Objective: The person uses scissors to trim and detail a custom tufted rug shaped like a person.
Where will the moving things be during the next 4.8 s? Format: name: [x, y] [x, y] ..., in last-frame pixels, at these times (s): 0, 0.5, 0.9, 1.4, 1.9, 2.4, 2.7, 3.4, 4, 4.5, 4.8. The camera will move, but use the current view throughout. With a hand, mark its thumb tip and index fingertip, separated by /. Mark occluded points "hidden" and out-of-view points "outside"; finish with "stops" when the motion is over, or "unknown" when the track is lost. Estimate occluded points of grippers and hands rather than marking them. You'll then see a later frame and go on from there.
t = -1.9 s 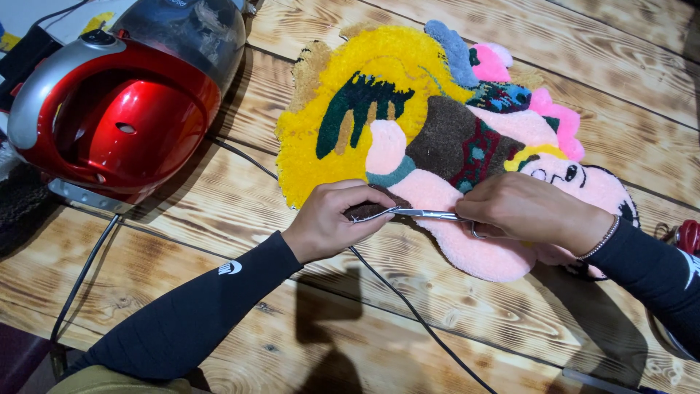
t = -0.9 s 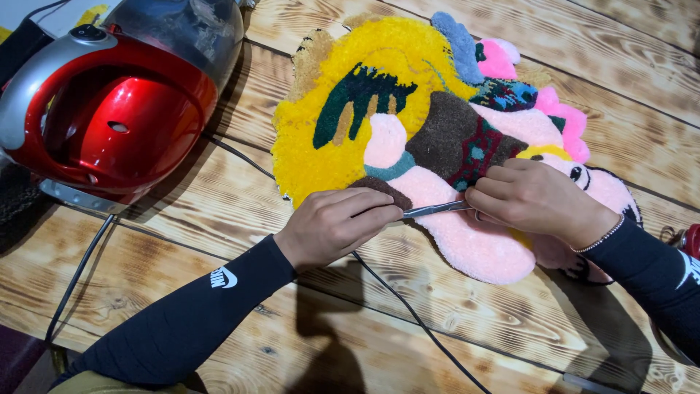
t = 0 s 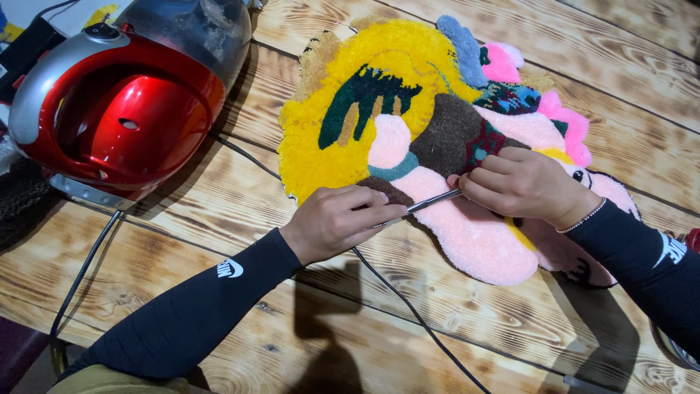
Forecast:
metal scissors: [435, 199] [433, 199] [447, 199] [442, 202] [443, 194] [448, 194] [444, 199] [449, 207] [440, 206] stops
left hand: [383, 226]/[402, 208] [384, 226]/[397, 202] [381, 224]/[395, 214] [382, 229]/[395, 222] [382, 227]/[395, 222] [385, 227]/[406, 218] [386, 228]/[403, 198] stops
right hand: [472, 187]/[471, 183] [470, 179]/[474, 180] [488, 188]/[484, 180] [483, 189]/[478, 185] [480, 197]/[474, 184] [481, 200]/[482, 189] [482, 223]/[479, 200] [497, 226]/[495, 209] [482, 214]/[481, 199] [490, 206]/[477, 191] [489, 200]/[472, 185]

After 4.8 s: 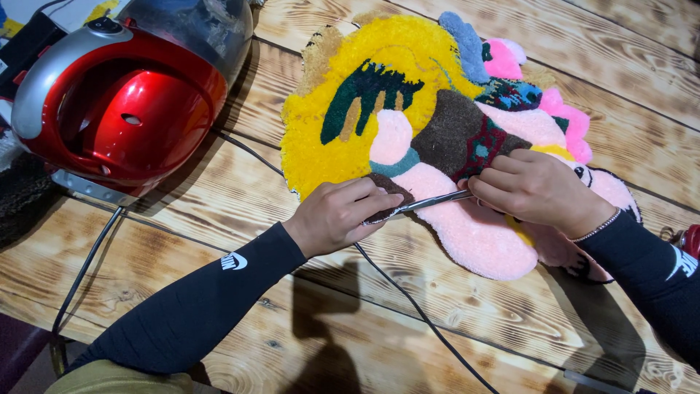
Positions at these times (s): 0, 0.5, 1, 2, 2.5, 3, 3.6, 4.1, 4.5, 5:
metal scissors: [437, 200] [434, 196] [433, 194] [428, 193] [428, 192] [428, 191] [427, 193] [428, 192] [428, 193] [421, 190]
left hand: [382, 223]/[399, 197] [382, 220]/[398, 195] [382, 223]/[401, 195] [381, 223]/[397, 198] [381, 222]/[396, 197] [382, 222]/[396, 199] [385, 222]/[400, 200] [383, 224]/[398, 200] [376, 228]/[397, 207] [373, 224]/[383, 204]
right hand: [489, 199]/[472, 185] [487, 189]/[473, 178] [475, 183]/[470, 178] [465, 179]/[458, 171] [461, 177]/[460, 172] [461, 179]/[461, 172] [463, 173]/[469, 168] [461, 177]/[470, 172] [463, 176]/[464, 172] [457, 170]/[451, 165]

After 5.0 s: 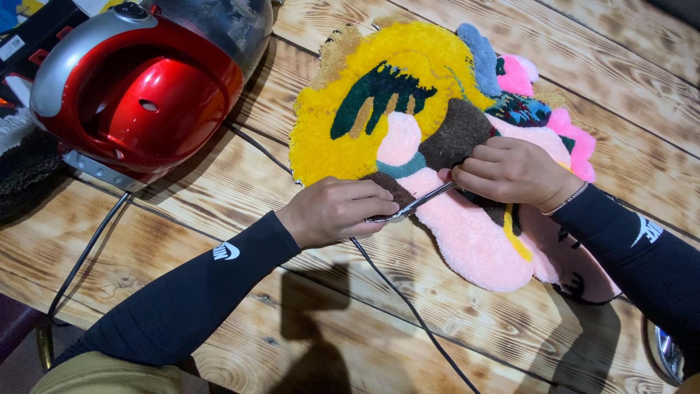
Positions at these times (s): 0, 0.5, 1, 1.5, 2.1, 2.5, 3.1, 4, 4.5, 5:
left hand: [381, 227]/[393, 207] [381, 226]/[390, 207] [384, 226]/[397, 207] [384, 227]/[396, 205] [383, 223]/[395, 203] [382, 218]/[392, 200] [383, 219]/[393, 201] [384, 217]/[391, 201] [383, 207]/[389, 192] [384, 206]/[390, 192]
right hand: [466, 179]/[461, 174] [459, 180]/[457, 172] [472, 179]/[466, 173] [467, 180]/[464, 173] [459, 180]/[476, 182] [465, 182]/[465, 177] [468, 187]/[465, 179] [469, 191]/[462, 180] [466, 197]/[471, 186] [469, 201]/[472, 190]

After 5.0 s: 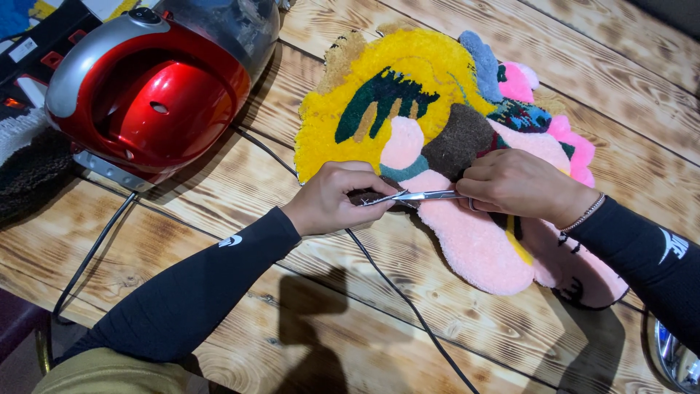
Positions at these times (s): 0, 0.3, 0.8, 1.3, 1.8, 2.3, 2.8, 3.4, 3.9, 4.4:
right hand: [471, 204]/[473, 193] [469, 215]/[473, 202] [466, 227]/[469, 212] [467, 230]/[458, 214] [472, 236]/[464, 222] [471, 237]/[469, 225] [464, 236]/[473, 221] [467, 234]/[472, 217] [464, 235]/[473, 222] [471, 238]/[466, 225]

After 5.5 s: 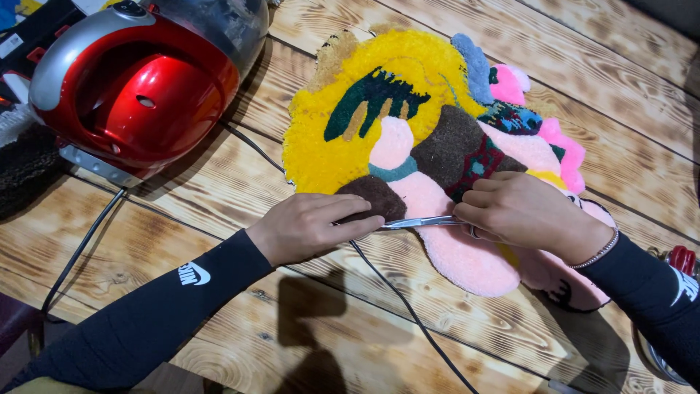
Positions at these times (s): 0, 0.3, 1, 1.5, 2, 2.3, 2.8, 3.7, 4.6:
metal scissors: [423, 222] [422, 220] [424, 211] [416, 220] [415, 220] [412, 217] [413, 212] [415, 217] [413, 208]
left hand: [353, 229]/[381, 218] [355, 231]/[383, 217] [361, 233]/[378, 217] [357, 234]/[378, 213] [359, 233]/[377, 213] [359, 231]/[375, 210] [362, 221]/[371, 205] [363, 223]/[374, 205] [365, 214]/[373, 199]
right hand: [472, 230]/[461, 215] [472, 222]/[453, 206] [476, 215]/[466, 202] [469, 224]/[458, 208] [470, 225]/[458, 208] [470, 222]/[457, 205] [459, 224]/[448, 208] [457, 235]/[442, 215] [449, 223]/[448, 208]

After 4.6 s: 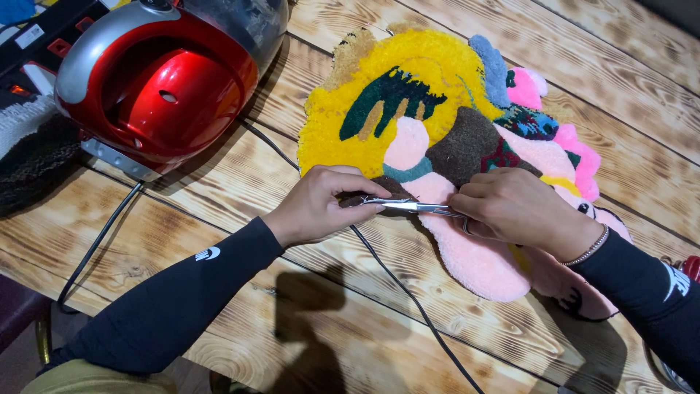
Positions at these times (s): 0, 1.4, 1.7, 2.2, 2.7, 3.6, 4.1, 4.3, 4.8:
right hand: [460, 224]/[459, 209] [464, 237]/[456, 218] [472, 233]/[455, 214] [474, 232]/[458, 217] [465, 236]/[449, 218] [464, 235]/[451, 218] [462, 238]/[457, 219] [463, 235]/[462, 220] [464, 231]/[456, 215]

